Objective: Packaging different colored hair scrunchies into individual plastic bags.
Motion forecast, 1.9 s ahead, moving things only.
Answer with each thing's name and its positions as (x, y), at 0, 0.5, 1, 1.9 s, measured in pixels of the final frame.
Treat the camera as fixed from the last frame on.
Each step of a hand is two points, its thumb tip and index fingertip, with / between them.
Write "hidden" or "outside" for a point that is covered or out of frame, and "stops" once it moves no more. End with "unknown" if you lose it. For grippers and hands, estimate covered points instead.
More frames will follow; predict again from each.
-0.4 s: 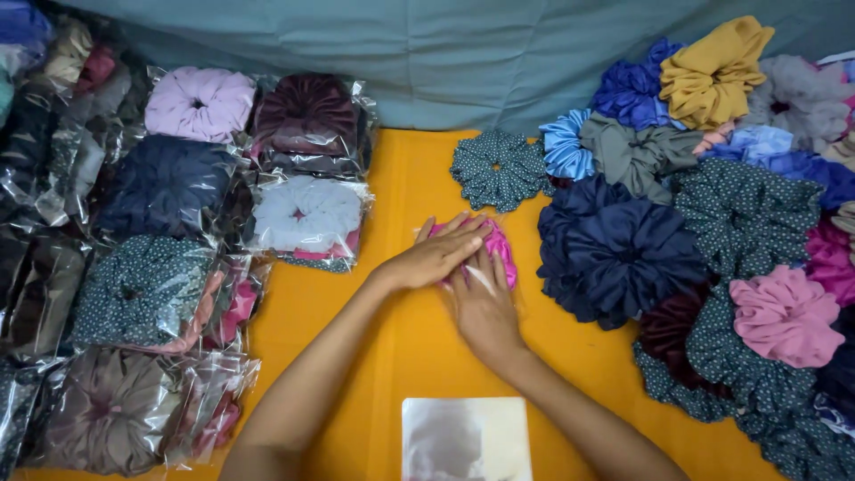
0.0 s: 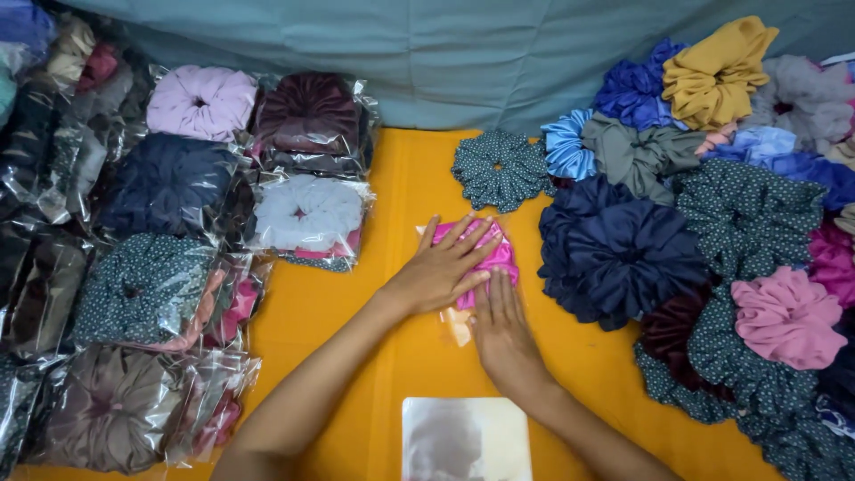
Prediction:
right hand: (474, 320)/(480, 283) (473, 314)/(477, 274) (476, 320)/(471, 284) (475, 321)/(468, 296)

